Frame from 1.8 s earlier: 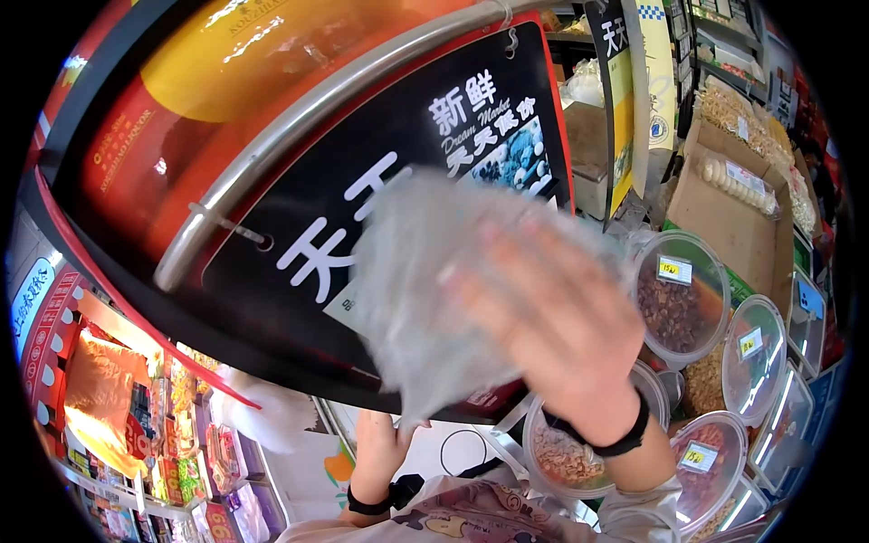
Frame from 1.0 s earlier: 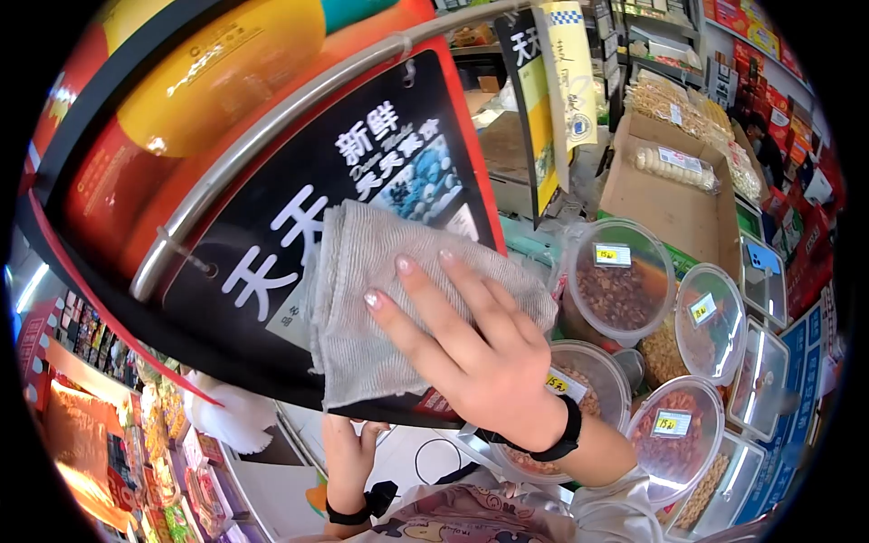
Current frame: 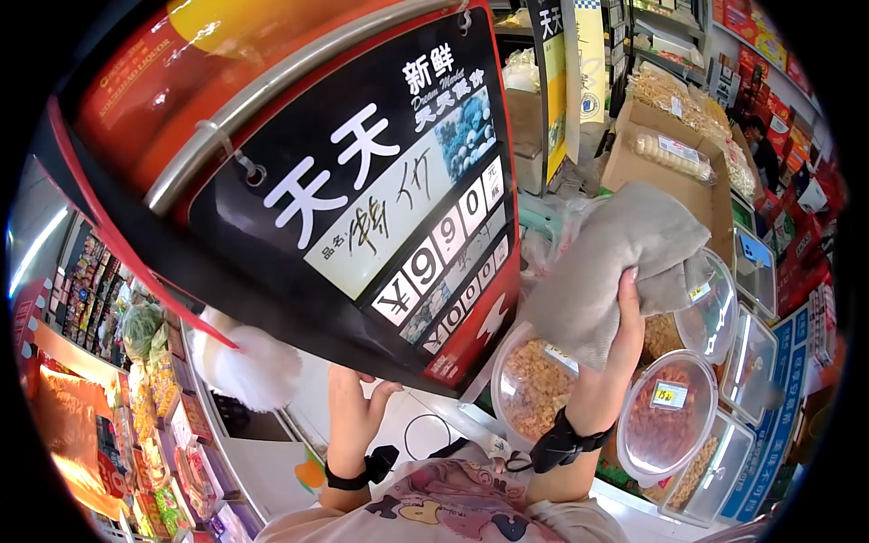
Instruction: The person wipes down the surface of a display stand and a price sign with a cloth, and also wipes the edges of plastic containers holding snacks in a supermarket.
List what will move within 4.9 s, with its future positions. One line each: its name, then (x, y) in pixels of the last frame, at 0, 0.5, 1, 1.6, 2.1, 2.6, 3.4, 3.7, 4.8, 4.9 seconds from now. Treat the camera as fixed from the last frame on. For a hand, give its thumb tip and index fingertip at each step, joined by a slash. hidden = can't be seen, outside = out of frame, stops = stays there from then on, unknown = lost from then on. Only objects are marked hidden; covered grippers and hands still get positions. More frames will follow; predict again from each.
gray cleaning cloth: (618, 265) (605, 257) (592, 215) (552, 230) (509, 235) (477, 212) (571, 175) (488, 200) (413, 207) (408, 210)
left hand: (401, 383)/(373, 356) (394, 403)/(375, 395) (381, 364)/(360, 298) (374, 359)/(358, 289) (380, 359)/(366, 292) (377, 357)/(360, 291) (376, 357)/(363, 293) (377, 357)/(363, 293) (371, 352)/(365, 292) (371, 352)/(366, 293)
right hand: (630, 272)/(619, 251) (628, 265)/(595, 237) (567, 220)/(564, 190) (470, 239)/(490, 198) (468, 241)/(472, 211) (453, 259)/(456, 227) (585, 171)/(580, 145) (514, 206)/(532, 155) (423, 236)/(426, 128) (428, 245)/(405, 154)

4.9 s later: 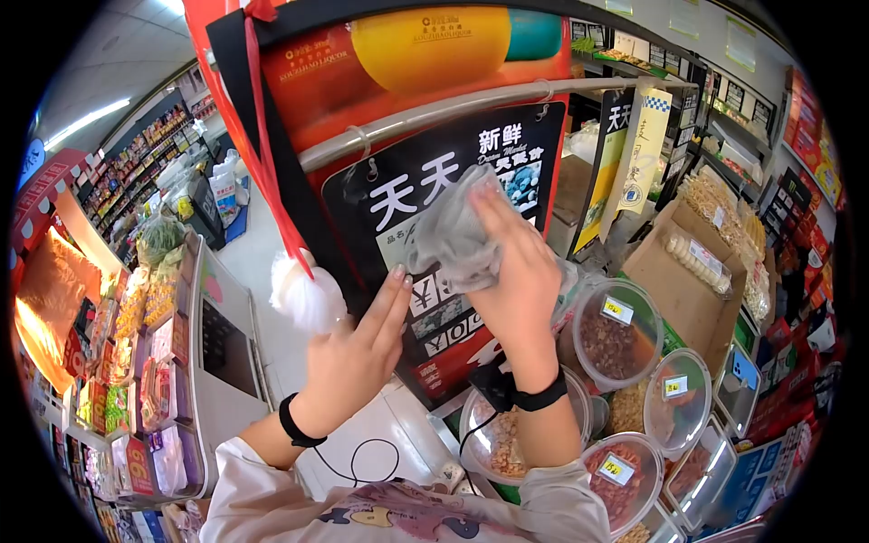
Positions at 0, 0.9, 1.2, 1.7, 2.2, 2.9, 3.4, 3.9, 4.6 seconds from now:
gray cleaning cloth: (459, 235) (490, 230) (513, 217) (475, 251) (471, 258) (506, 238) (494, 248) (518, 234) (479, 245)
left hand: (388, 329)/(405, 282) (401, 322)/(413, 298) (401, 320)/(411, 301) (397, 326)/(409, 308) (397, 323)/(413, 302) stops
right hand: (463, 265)/(472, 196) (485, 255)/(496, 204) (498, 243)/(515, 193) (477, 272)/(477, 221) (483, 271)/(452, 234) (494, 253)/(481, 210) (489, 262)/(464, 228) (509, 243)/(488, 214) (490, 260)/(459, 216)

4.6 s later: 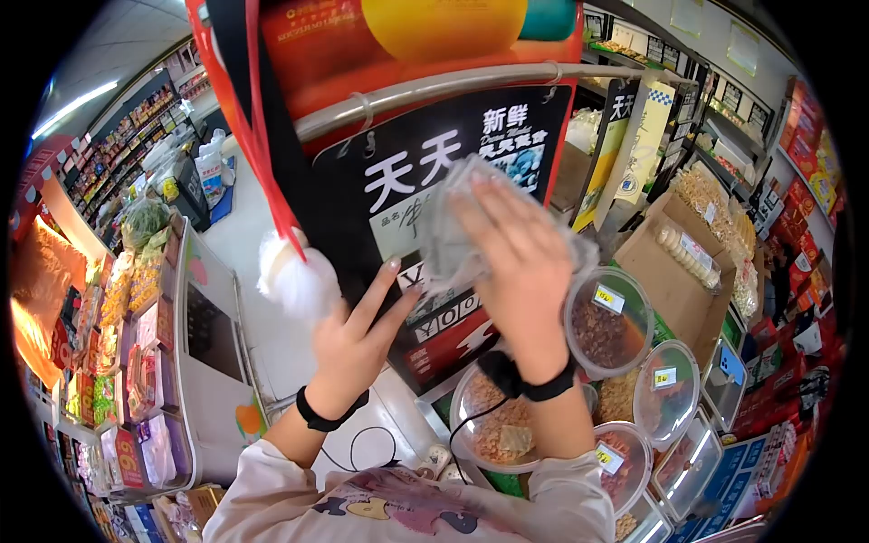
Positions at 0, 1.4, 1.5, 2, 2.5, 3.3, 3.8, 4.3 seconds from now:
gray cleaning cloth: (482, 228) (463, 210) (455, 215) (426, 247) (461, 210) (486, 220) (462, 245) (481, 236)
left hand: (384, 314)/(412, 291) (392, 317)/(404, 299) (392, 319)/(404, 300) (390, 321)/(402, 304) (389, 318)/(402, 301) (392, 313)/(395, 302) stops
right hand: (491, 244)/(464, 196) (479, 230)/(471, 172) (474, 234)/(458, 182) (444, 259)/(410, 209) (482, 226)/(467, 174) (488, 240)/(469, 196) (463, 254)/(434, 217) (474, 247)/(450, 208)

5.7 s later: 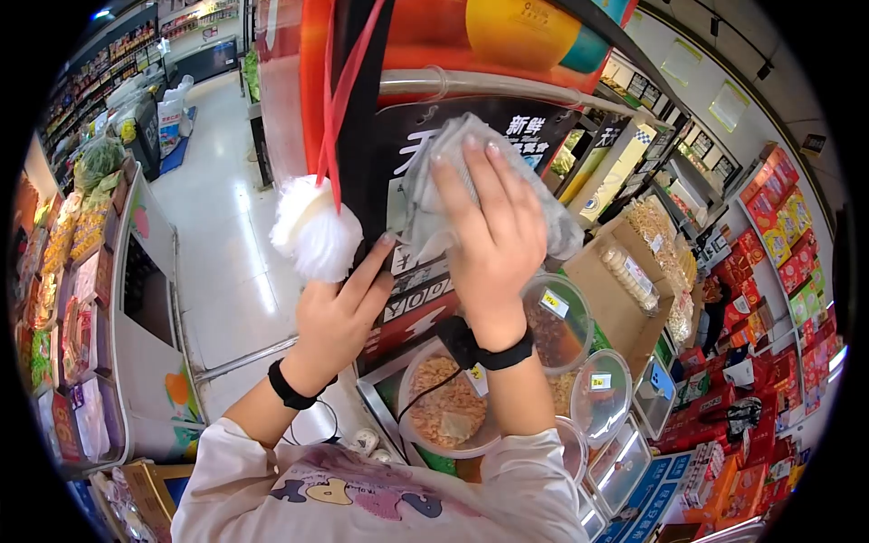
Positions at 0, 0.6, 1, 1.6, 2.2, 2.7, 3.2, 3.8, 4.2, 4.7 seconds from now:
gray cleaning cloth: (468, 190) (472, 229) (478, 227) (483, 205) (462, 232) (463, 220) (456, 205) (488, 282) (424, 286) (467, 334)
left hand: (377, 289)/(381, 279) (375, 285)/(379, 277) (376, 287)/(380, 279) (376, 286)/(382, 281) (373, 301)/(386, 286) (380, 295)/(390, 285) (380, 301)/(379, 300) (358, 343)/(364, 334) (329, 326)/(323, 321) (305, 316)/(307, 314)
right hand: (452, 207)/(438, 166) (452, 235)/(439, 203) (461, 233)/(448, 201) (471, 213)/(452, 174) (416, 253)/(392, 227) (435, 232)/(413, 203) (424, 231)/(407, 193) (501, 287)/(492, 251) (407, 293)/(392, 266) (459, 357)/(478, 317)

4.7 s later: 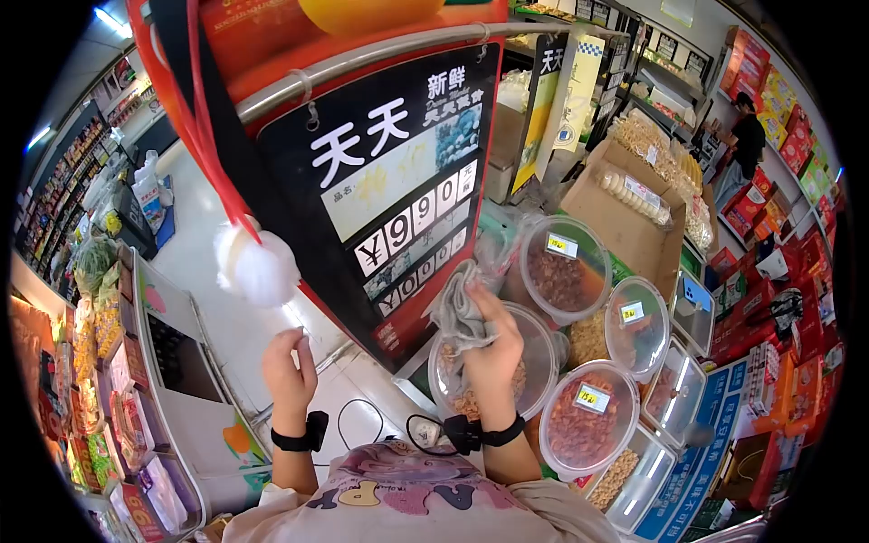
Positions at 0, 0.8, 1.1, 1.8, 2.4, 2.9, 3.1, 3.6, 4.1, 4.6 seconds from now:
gray cleaning cloth: (464, 307) (503, 326) (495, 331) (481, 273) (432, 264) (449, 247) (431, 268) (418, 280) (423, 274) (428, 271)
left hand: (307, 337)/(307, 335) (311, 345)/(311, 349) (322, 356)/(319, 355) (345, 359)/(347, 346) (379, 328)/(385, 294) (381, 328)/(386, 294) (380, 329)/(385, 295) (384, 332)/(384, 297) (384, 328)/(387, 293) (385, 328)/(390, 292)
right hand: (466, 332)/(469, 287) (503, 331)/(513, 300) (491, 338)/(504, 307) (479, 286)/(486, 255) (443, 274)/(432, 244) (457, 258)/(446, 229) (448, 275)/(430, 247) (430, 289)/(416, 260) (429, 280)/(426, 254) (438, 285)/(431, 259)

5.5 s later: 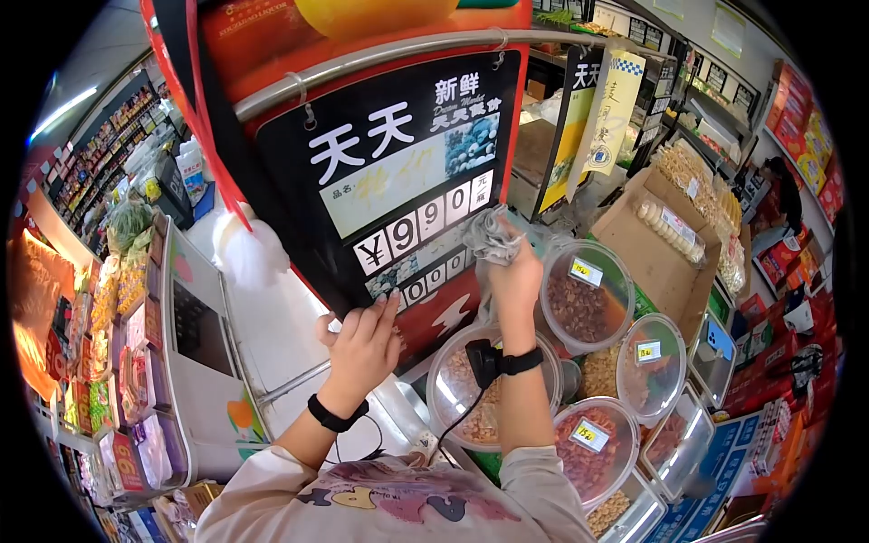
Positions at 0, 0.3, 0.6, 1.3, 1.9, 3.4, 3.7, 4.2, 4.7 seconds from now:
gray cleaning cloth: (492, 240) (426, 285) (473, 254) (436, 279) (471, 249) (471, 252) (480, 241) (485, 236) (465, 254)
right hand: (483, 261)/(495, 229) (441, 302)/(432, 265) (463, 268)/(477, 238) (443, 290)/(443, 253) (477, 269)/(477, 229) (485, 264)/(473, 235) (483, 256)/(488, 225) (476, 253)/(491, 221) (454, 264)/(472, 236)

